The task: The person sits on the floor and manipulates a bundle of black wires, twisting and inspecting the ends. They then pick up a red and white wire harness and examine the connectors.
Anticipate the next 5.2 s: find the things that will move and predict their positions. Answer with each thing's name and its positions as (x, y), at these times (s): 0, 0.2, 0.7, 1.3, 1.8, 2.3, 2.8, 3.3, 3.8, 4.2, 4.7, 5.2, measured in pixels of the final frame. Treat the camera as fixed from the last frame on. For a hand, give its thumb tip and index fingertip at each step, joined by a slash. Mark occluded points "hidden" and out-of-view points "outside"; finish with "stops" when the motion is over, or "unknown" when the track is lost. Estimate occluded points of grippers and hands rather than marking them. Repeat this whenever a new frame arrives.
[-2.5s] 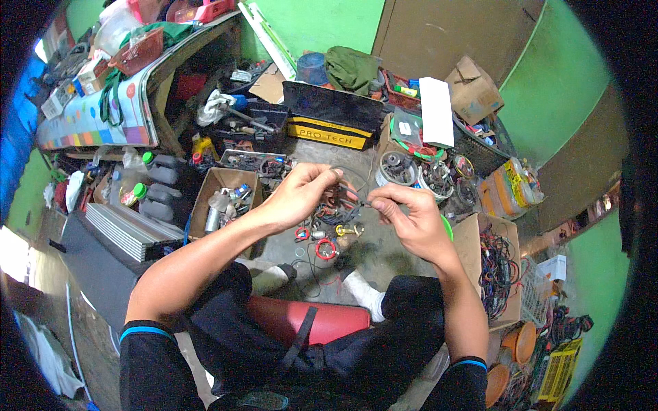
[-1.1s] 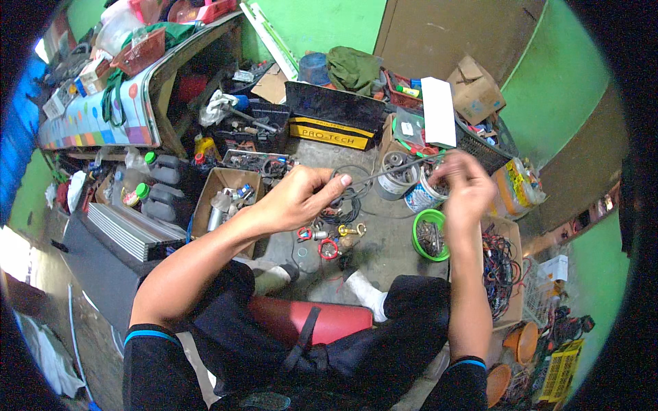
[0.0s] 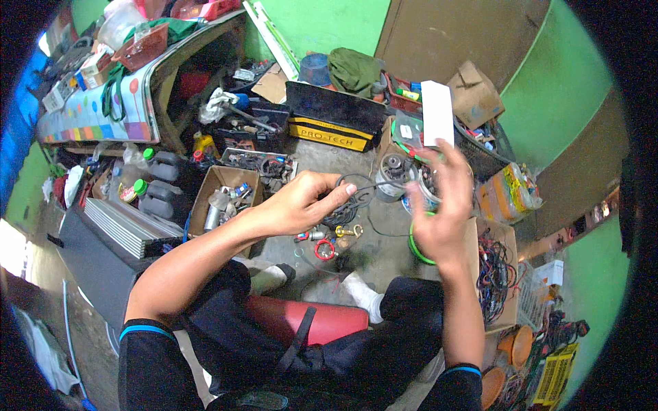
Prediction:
thin black cable: (362, 191) (365, 195) (362, 195) (362, 194) (382, 181) (369, 191) (362, 181) (362, 191) (365, 181) (351, 195) (378, 215) (367, 206)
left hand: (356, 191)/(334, 207) (360, 193)/(339, 208) (358, 195)/(341, 209) (358, 195)/(347, 209) (352, 187)/(334, 206) (350, 191)/(334, 207) (353, 192)/(349, 197) (353, 198)/(354, 196) (349, 185)/(355, 177) (328, 158)/(338, 164) (355, 212)/(356, 203) (349, 198)/(345, 207)
right hand: (417, 186)/(422, 170) (393, 195)/(394, 187) (384, 196)/(385, 189) (375, 207)/(382, 192) (480, 169)/(480, 164) (431, 178)/(430, 176) (390, 195)/(388, 175) (378, 196)/(369, 183) (378, 192)/(384, 182) (377, 214)/(378, 205) (454, 178)/(447, 181) (403, 215)/(401, 215)

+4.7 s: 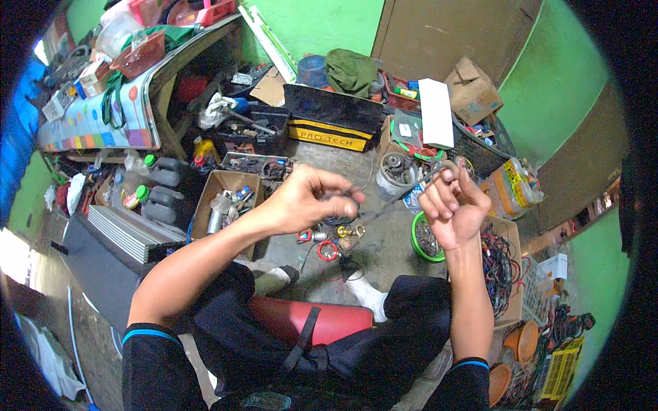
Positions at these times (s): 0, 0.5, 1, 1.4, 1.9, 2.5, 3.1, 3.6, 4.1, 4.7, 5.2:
thin black cable: (374, 214) (364, 205) (337, 164) (356, 159) (346, 188) (354, 192) (366, 187) (357, 194) (352, 200) (353, 197) (331, 161)
left hand: (351, 212)/(353, 203) (346, 198)/(342, 207) (314, 157)/(316, 166) (315, 142)/(319, 159) (339, 176)/(339, 190) (345, 184)/(334, 202) (349, 188)/(339, 199) (341, 189)/(332, 201) (341, 192)/(330, 205) (339, 189)/(327, 201) (318, 163)/(317, 175)
right hand: (449, 175)/(441, 178) (400, 213)/(398, 214) (472, 174)/(456, 185) (461, 164)/(452, 171) (371, 194)/(372, 192) (398, 185)/(395, 184) (419, 172)/(413, 179) (398, 193)/(390, 186) (387, 195)/(387, 193) (395, 199)/(389, 191) (435, 168)/(430, 164)

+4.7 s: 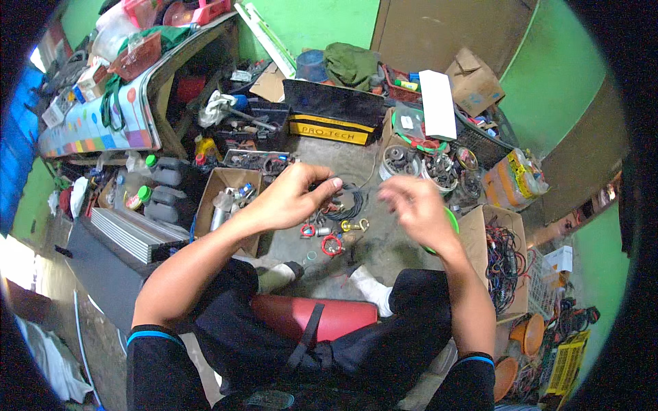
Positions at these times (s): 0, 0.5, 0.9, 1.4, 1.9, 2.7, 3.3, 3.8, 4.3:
thin black cable: (355, 191) (333, 155) (352, 177) (355, 181) (339, 174) (322, 175) (339, 173) (349, 171) (353, 188)
left hand: (340, 183)/(329, 195) (318, 157)/(318, 170) (345, 185)/(349, 185) (350, 194)/(345, 191) (340, 171)/(338, 159) (303, 146)/(309, 143) (333, 171)/(328, 178) (334, 182)/(326, 188) (340, 189)/(329, 194)
right hand: (398, 192)/(391, 184) (438, 160)/(433, 156) (365, 191)/(365, 169) (360, 189)/(360, 188) (387, 181)/(374, 192) (431, 173)/(409, 176) (389, 183)/(397, 153) (424, 156)/(421, 154) (394, 174)/(390, 172)

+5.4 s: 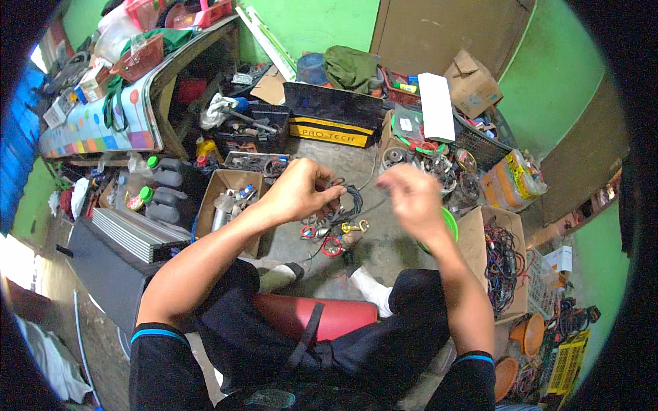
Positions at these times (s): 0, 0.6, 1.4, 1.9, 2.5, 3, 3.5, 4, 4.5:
thin black cable: (350, 195) (330, 179) (336, 169) (352, 185) (367, 191) (363, 190) (361, 178) (350, 174) (349, 176)
left hand: (343, 191)/(332, 195) (337, 184)/(328, 192) (345, 167)/(342, 176) (340, 169)/(343, 164) (342, 200)/(349, 177) (358, 195)/(357, 191) (343, 169)/(345, 181) (350, 179)/(348, 176) (351, 180)/(348, 178)
right hand: (397, 177)/(391, 176) (422, 159)/(420, 161) (404, 182)/(407, 169) (353, 203)/(350, 190) (384, 180)/(372, 217) (372, 190)/(363, 219) (371, 195)/(377, 180) (370, 193)/(369, 181) (367, 193)/(370, 187)

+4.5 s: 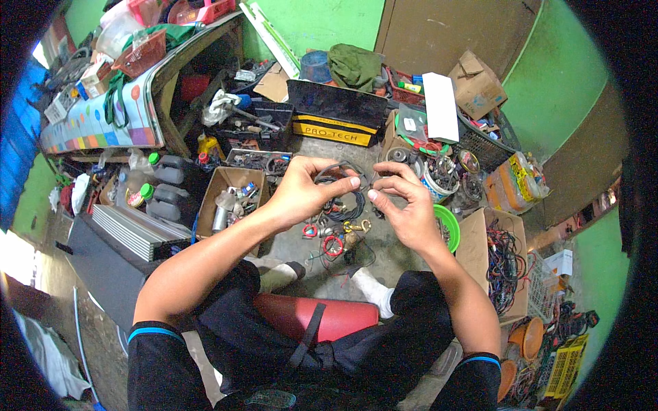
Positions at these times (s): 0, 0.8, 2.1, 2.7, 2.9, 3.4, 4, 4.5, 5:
thin black cable: (356, 177) (358, 174) (360, 183) (364, 190) (361, 189) (361, 190) (358, 200) (361, 187) (378, 188)
left hand: (358, 181)/(355, 179) (356, 179)/(354, 181) (360, 185)/(357, 182) (364, 199)/(362, 197) (363, 204)/(363, 201) (360, 204)/(344, 205) (360, 209)/(339, 204) (345, 190)/(336, 193) (369, 209)/(370, 185)
right hand: (374, 195)/(377, 189) (372, 199)/(372, 186) (370, 201)/(369, 187) (372, 202)/(374, 184) (370, 204)/(373, 192) (371, 193)/(374, 190) (370, 193)/(369, 197) (403, 177)/(397, 174) (421, 173)/(412, 177)

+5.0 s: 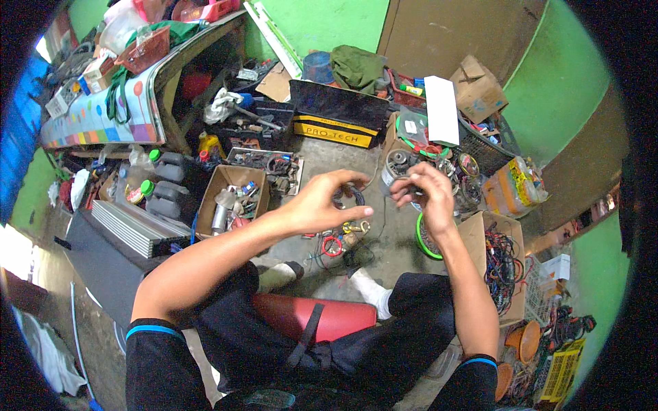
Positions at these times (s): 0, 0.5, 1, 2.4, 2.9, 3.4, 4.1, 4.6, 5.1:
thin black cable: (376, 189) (381, 186) (367, 140) (400, 137) (375, 150) (415, 119) (435, 117) (430, 114) (309, 78)
left hand: (368, 210)/(368, 185) (357, 195)/(359, 193) (301, 134)/(306, 148) outside (434, 43)/(418, 58) (272, 275)/(267, 278) (253, 250)/(246, 253) unknown
right hand: (420, 174)/(410, 178) (454, 167)/(445, 167) (483, 171)/(476, 177) (377, 181)/(371, 183) (363, 180)/(357, 186) (436, 150)/(432, 161) (450, 162)/(455, 161) (459, 165)/(463, 166) (452, 155)/(445, 162)

